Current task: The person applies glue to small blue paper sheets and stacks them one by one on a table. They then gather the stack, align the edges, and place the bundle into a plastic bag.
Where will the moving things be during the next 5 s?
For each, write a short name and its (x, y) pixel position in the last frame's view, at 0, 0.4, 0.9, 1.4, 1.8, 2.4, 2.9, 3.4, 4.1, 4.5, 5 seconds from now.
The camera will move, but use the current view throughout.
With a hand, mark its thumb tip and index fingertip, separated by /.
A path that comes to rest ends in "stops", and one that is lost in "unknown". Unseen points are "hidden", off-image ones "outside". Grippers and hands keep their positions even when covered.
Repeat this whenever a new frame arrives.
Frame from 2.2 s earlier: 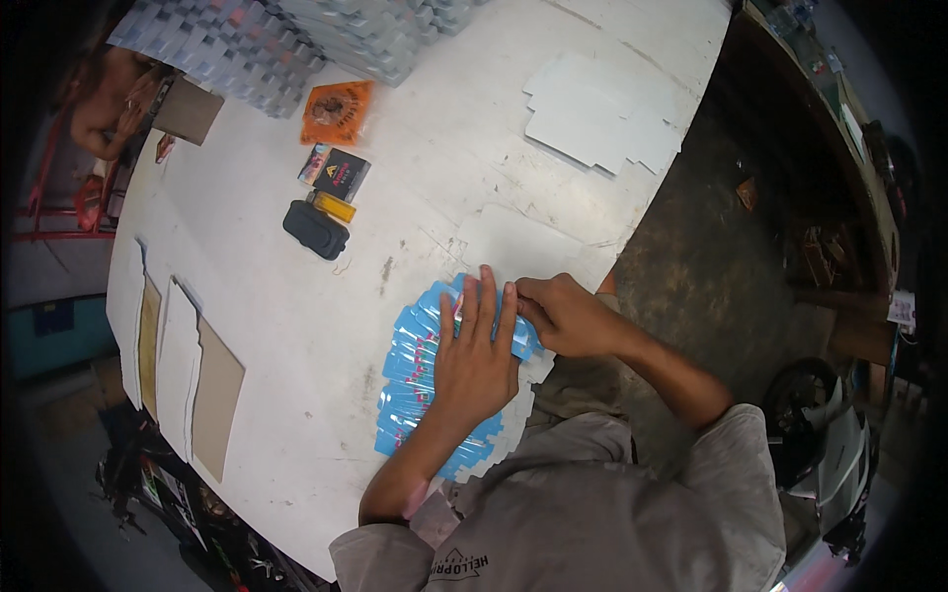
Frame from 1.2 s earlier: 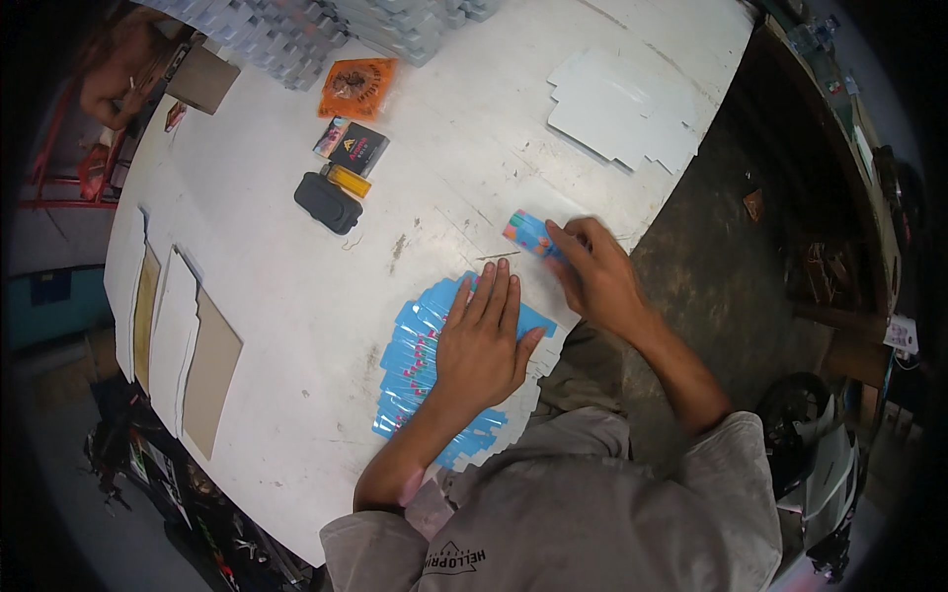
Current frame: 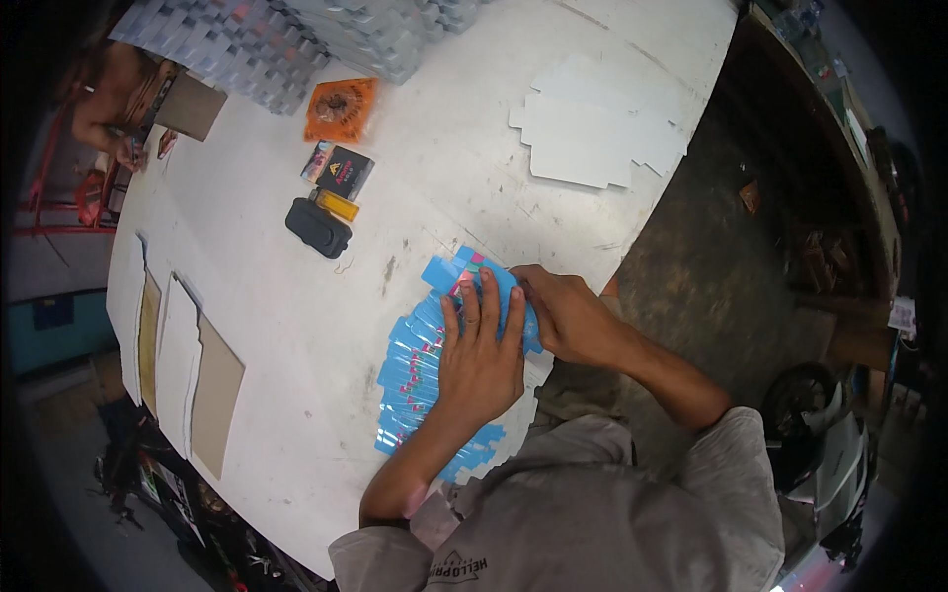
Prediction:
blue and white paper sheet: (486, 293) (498, 295) (518, 323) hidden hidden hidden hidden hidden hidden hidden hidden
blue and white paper sheet: hidden hidden (584, 138) (530, 236) (514, 319) hidden hidden hidden hidden hidden hidden
blue and white paper sheet: hidden hidden hidden hidden (602, 120) (489, 288) (498, 299) (517, 322) hidden hidden hidden
blue and white paper sheet: hidden hidden hidden hidden hidden hidden (604, 112) (606, 120) (518, 317) hidden hidden
blue and white paper sheet: hidden hidden hidden hidden hidden hidden hidden hidden (605, 115) (546, 213) (516, 322)
left hand: (513, 339)/(499, 287) (520, 343)/(511, 282) (524, 355)/(511, 288) (532, 343)/(513, 289) (527, 343)/(511, 287) (508, 340)/(503, 285) (508, 348)/(504, 277) (539, 352)/(511, 284) (525, 342)/(508, 285) (530, 338)/(513, 289) (548, 354)/(512, 287)
right hand: (526, 320)/(512, 283) (544, 263)/(541, 236) (560, 264)/(551, 226) (552, 248)/(536, 218) (550, 252)/(545, 223) (527, 300)/(525, 284) (526, 283)/(515, 266) (589, 155)/(587, 116) (554, 263)/(548, 247) (567, 219)/(549, 196) (591, 175)/(582, 134)

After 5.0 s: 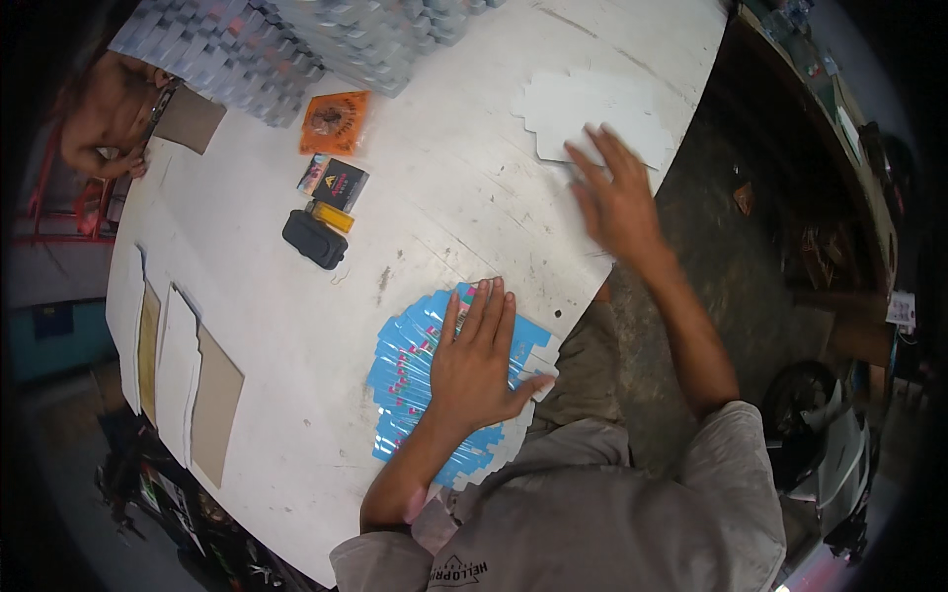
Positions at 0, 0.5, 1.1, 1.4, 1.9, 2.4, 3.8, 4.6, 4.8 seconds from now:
blue and white paper sheet: (592, 121) (575, 161) (499, 325) (507, 329) hidden hidden hidden hidden hidden
blue and white paper sheet: hidden hidden (591, 124) (587, 120) (537, 239) (513, 324) hidden hidden hidden
blue and white paper sheet: hidden hidden hidden hidden (590, 143) (592, 146) (502, 296) hidden hidden
blue and white paper sheet: hidden hidden hidden hidden hidden hidden (590, 146) (546, 207) (552, 231)
left hand: (542, 360)/(506, 294) (536, 350)/(507, 297) (506, 350)/(499, 290) (542, 368)/(504, 291) (517, 340)/(505, 290) (547, 361)/(507, 290) (523, 344)/(510, 290) (519, 338)/(511, 300) (518, 339)/(509, 301)
right hand: (582, 183)/(571, 143) (569, 201)/(562, 163) (514, 324)/(508, 316) (588, 162)/(577, 139) (544, 263)/(531, 229) (584, 178)/(576, 154) (531, 295)/(534, 275) (533, 260)/(526, 233) (539, 260)/(540, 218)

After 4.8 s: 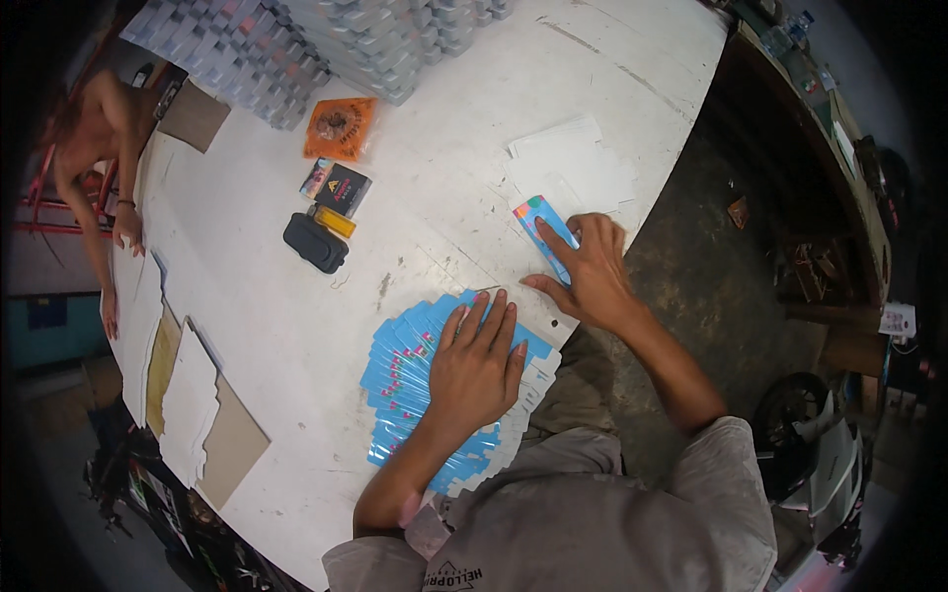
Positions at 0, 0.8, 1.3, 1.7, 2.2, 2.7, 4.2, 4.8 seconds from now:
stack of blue folded paper sheets: (450, 391) (450, 391) (450, 391) (450, 391) (450, 391) (450, 391) (442, 390) (380, 378)
blue and white paper sheet: (554, 237) (510, 337) hidden hidden hidden hidden hidden hidden
blue and white paper sheet: (572, 163) (580, 187) (495, 318) (505, 314) (514, 337) hidden hidden hidden
blue and white paper sheet: hidden hidden (572, 196) (572, 196) (572, 196) (547, 258) (517, 339) hidden
left hand: (519, 347)/(511, 309) (536, 363)/(509, 304) (510, 354)/(496, 298) (511, 360)/(503, 295) (514, 367)/(499, 302) (526, 349)/(506, 303) (571, 406)/(504, 301) (511, 393)/(478, 334)
right hand: (541, 268)/(542, 226) (589, 232)/(579, 198) (521, 317)/(518, 293) (533, 323)/(530, 311) (550, 309)/(544, 285) (547, 274)/(532, 243) (540, 312)/(531, 284) (503, 338)/(471, 259)

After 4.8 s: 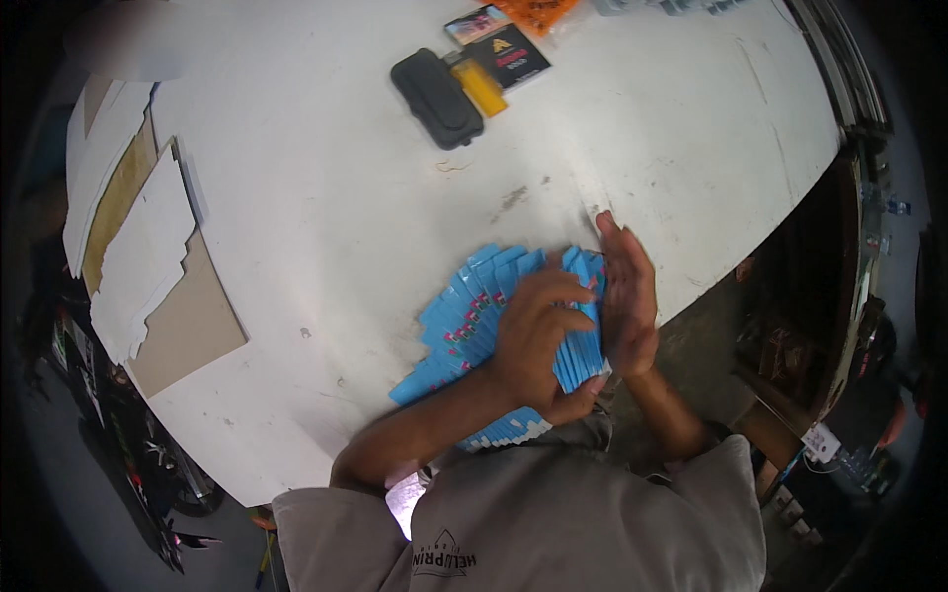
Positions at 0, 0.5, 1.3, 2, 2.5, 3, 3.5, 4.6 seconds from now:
stack of blue folded paper sheets: (511, 333) (441, 326) (452, 369) (444, 396) (470, 382) (483, 378) (485, 365) (474, 315)
left hand: (609, 379)/(597, 305) (531, 299)/(547, 222) (618, 453)/(610, 380) (558, 441)/(512, 368) (515, 388)/(445, 333) (534, 371)/(472, 321) (435, 402)/(412, 390) (479, 356)/(435, 298)
right hand: (641, 332)/(622, 225) (534, 338)/(545, 251) (508, 314)/(509, 234) (501, 315)/(497, 236) (495, 324)/(492, 242) (491, 317)/(481, 245) (485, 317)/(488, 234) (577, 333)/(559, 230)

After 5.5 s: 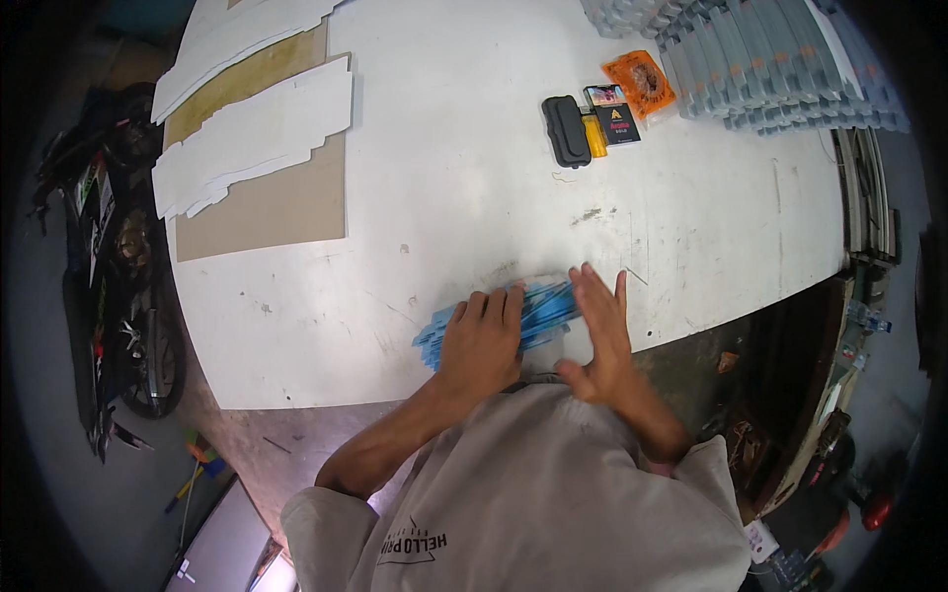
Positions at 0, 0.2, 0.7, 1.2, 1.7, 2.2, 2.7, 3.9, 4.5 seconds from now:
left hand: (510, 356)/(515, 287) (519, 358)/(520, 290) (492, 259)/(501, 284) (453, 247)/(497, 273) (466, 274)/(481, 264) (453, 309)/(438, 233) (458, 325)/(437, 241) (479, 348)/(433, 281) (482, 346)/(438, 288)
right hand: (546, 370)/(566, 290) (517, 364)/(526, 299) (474, 383)/(479, 302) (467, 396)/(454, 326) (577, 292)/(540, 256) (568, 313)/(542, 239) (573, 307)/(549, 234) (594, 354)/(560, 280) (569, 332)/(565, 279)

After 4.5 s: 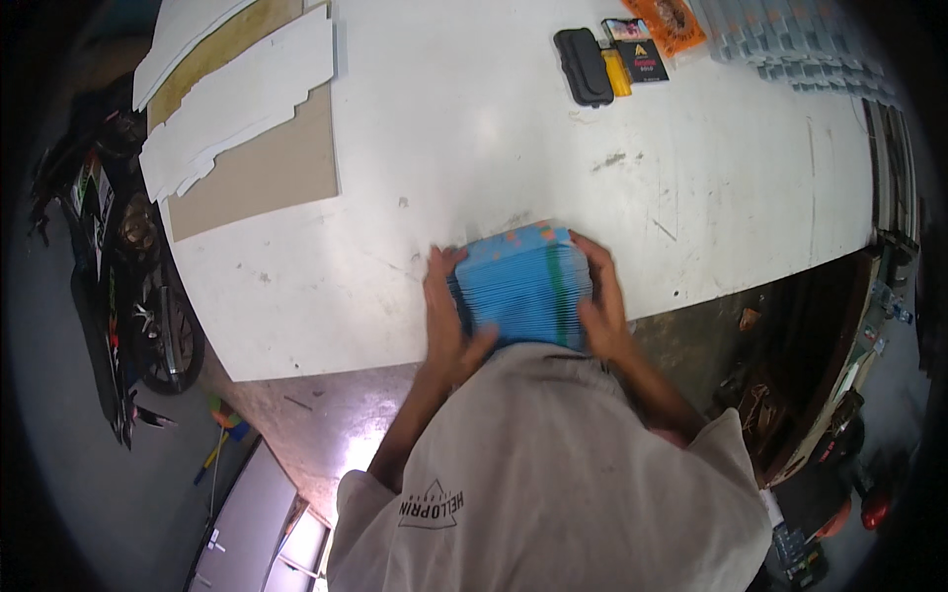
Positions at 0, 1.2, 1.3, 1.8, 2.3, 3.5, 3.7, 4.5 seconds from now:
stack of blue folded paper sheets: (521, 289) (524, 316) (523, 313) (523, 300) (585, 266) (544, 197) (494, 192) (496, 192)
left hand: (492, 305)/(442, 242) (491, 345)/(486, 304) (491, 343)/(486, 299) (495, 321)/(489, 270) (577, 313)/(537, 250) (559, 254)/(514, 156) (509, 227)/(482, 144) (508, 222)/(480, 142)
right hand: (588, 291)/(584, 229) (567, 350)/(556, 294) (565, 345)/(556, 292) (543, 333)/(560, 253) (616, 305)/(586, 240) (620, 213)/(585, 158) (560, 295)/(614, 184) (503, 279)/(510, 196)

